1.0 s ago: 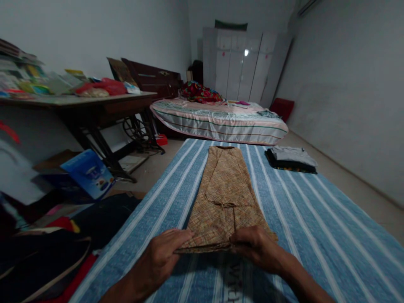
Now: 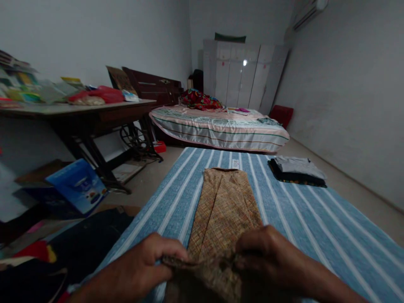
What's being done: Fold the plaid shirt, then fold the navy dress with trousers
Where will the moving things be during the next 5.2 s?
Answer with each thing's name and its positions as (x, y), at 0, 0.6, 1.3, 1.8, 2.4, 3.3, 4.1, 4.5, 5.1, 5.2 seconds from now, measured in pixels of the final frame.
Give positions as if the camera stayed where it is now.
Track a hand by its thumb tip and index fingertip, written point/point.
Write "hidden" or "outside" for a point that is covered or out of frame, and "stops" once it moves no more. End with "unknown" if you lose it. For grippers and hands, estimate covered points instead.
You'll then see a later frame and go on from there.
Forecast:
brown plaid shirt: (224, 231) (225, 199) (223, 198) (227, 199) (230, 198) (228, 196) (231, 195) (231, 196) (229, 203) (229, 203)
left hand: (180, 251)/(186, 258) (208, 175)/(206, 176) (203, 171)/(202, 169) (229, 187)/(226, 178) (228, 187)/(225, 178) (223, 183)/(221, 176) unknown
right hand: (239, 266)/(244, 273) (227, 177)/(227, 177) (224, 173)/(224, 174) (224, 173)/(224, 173) (240, 170)/(238, 169) (244, 172)/(245, 170) (243, 168)/(245, 167) (245, 169)/(246, 168) (247, 171)/(248, 169) (249, 170)/(249, 167)

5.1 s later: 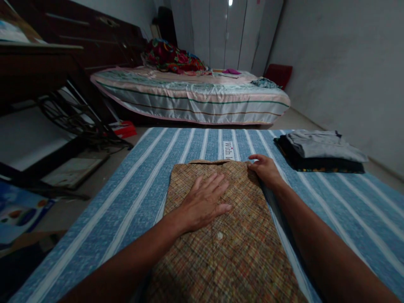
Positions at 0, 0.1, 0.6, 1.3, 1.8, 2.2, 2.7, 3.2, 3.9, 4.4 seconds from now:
brown plaid shirt: (224, 229) (223, 229) (219, 229) (224, 238) (217, 242) (216, 248) (207, 244) (213, 184) stops
left hand: (230, 207)/(229, 184) (230, 208)/(228, 186) (229, 209)/(228, 187) (217, 241)/(218, 211) (238, 240)/(245, 217) (246, 238)/(254, 217) (244, 226)/(253, 220) (189, 168)/(197, 170) (182, 185)/(187, 182) (178, 185)/(177, 180)
right hand: (249, 165)/(249, 159) (252, 163)/(251, 156) (231, 177)/(229, 179) outside/(219, 284) (236, 302)/(223, 276) (239, 293)/(222, 274) (255, 290)/(241, 298) (228, 162)/(225, 164) (224, 156)/(226, 157) (238, 162)/(242, 157)

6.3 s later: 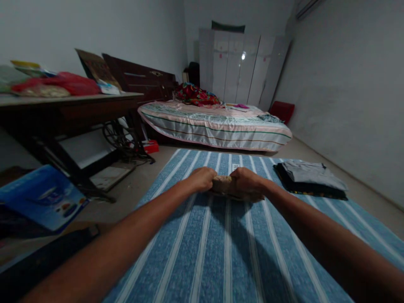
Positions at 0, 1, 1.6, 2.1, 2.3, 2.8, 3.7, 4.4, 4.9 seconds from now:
brown plaid shirt: (230, 188) outside outside outside outside outside outside outside outside
left hand: (209, 185)/(214, 186) (188, 257)/(178, 260) outside outside outside outside (180, 287)/(173, 289) (166, 300)/(166, 301) (166, 296)/outside
right hand: (239, 187)/(233, 190) (233, 268)/(234, 259) (215, 263)/(227, 253) (206, 249)/(217, 248) (195, 254)/(205, 249) (232, 238)/(233, 231) outside outside outside

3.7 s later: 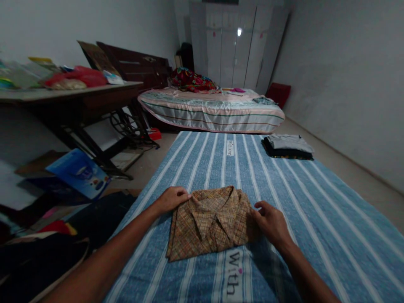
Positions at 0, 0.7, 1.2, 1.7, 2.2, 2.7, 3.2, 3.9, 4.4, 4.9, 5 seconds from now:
brown plaid shirt: (213, 223) (211, 225) (209, 223) (212, 223) (214, 222) (215, 222) (214, 222) (215, 221) (220, 220) stops
left hand: (190, 197)/(187, 201) (184, 203)/(183, 205) (183, 203)/(178, 207) (182, 202)/(180, 206) (179, 204)/(177, 208) (188, 216)/(179, 224) (183, 210)/(178, 216) (196, 193)/(194, 196) (235, 193)/(234, 189) (234, 189)/(231, 187) (233, 189)/(231, 186)
right hand: (254, 210)/(253, 209) (246, 220)/(245, 216) (248, 215)/(247, 210) (248, 201)/(246, 205) (247, 203)/(250, 209) (247, 201)/(250, 206) (246, 200)/(252, 207) (244, 195)/(248, 203) stops

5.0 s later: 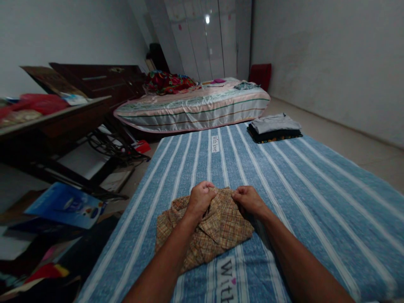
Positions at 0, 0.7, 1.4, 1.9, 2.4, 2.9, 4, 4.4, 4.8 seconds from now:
brown plaid shirt: (207, 229) (207, 228) (208, 228) (208, 229) (206, 230) (203, 234) (200, 234) stops
left hand: (217, 192)/(214, 189) (217, 194)/(217, 188) (217, 192)/(217, 188) (217, 191)/(218, 190) (218, 192)/(219, 192) (193, 202)/(194, 200) (159, 257)/(154, 280) stops
right hand: (232, 196)/(236, 200) (229, 202)/(233, 197) (238, 216)/(243, 214) (240, 217)/(245, 217) (239, 218)/(244, 215) (243, 214)/(249, 221) (242, 218)/(247, 224) (240, 220)/(247, 225) (239, 221)/(248, 225)

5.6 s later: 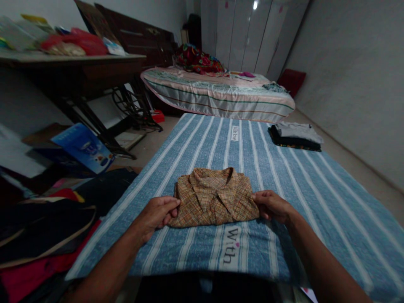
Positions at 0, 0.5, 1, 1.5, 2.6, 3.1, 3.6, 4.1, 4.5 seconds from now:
left hand: (181, 201)/(175, 212) (184, 205)/(181, 210) (181, 203)/(177, 209) (176, 205)/(173, 212) (177, 208)/(175, 210) (176, 214)/(173, 211) (175, 214)/(172, 208) (178, 205)/(173, 211) (179, 202)/(175, 208)
right hand: (250, 197)/(258, 205) (250, 201)/(254, 205) (250, 200)/(255, 205) (254, 199)/(258, 206) (256, 202)/(263, 213) (258, 206)/(262, 215) (260, 204)/(265, 211) (258, 201)/(263, 212) (254, 198)/(259, 207)

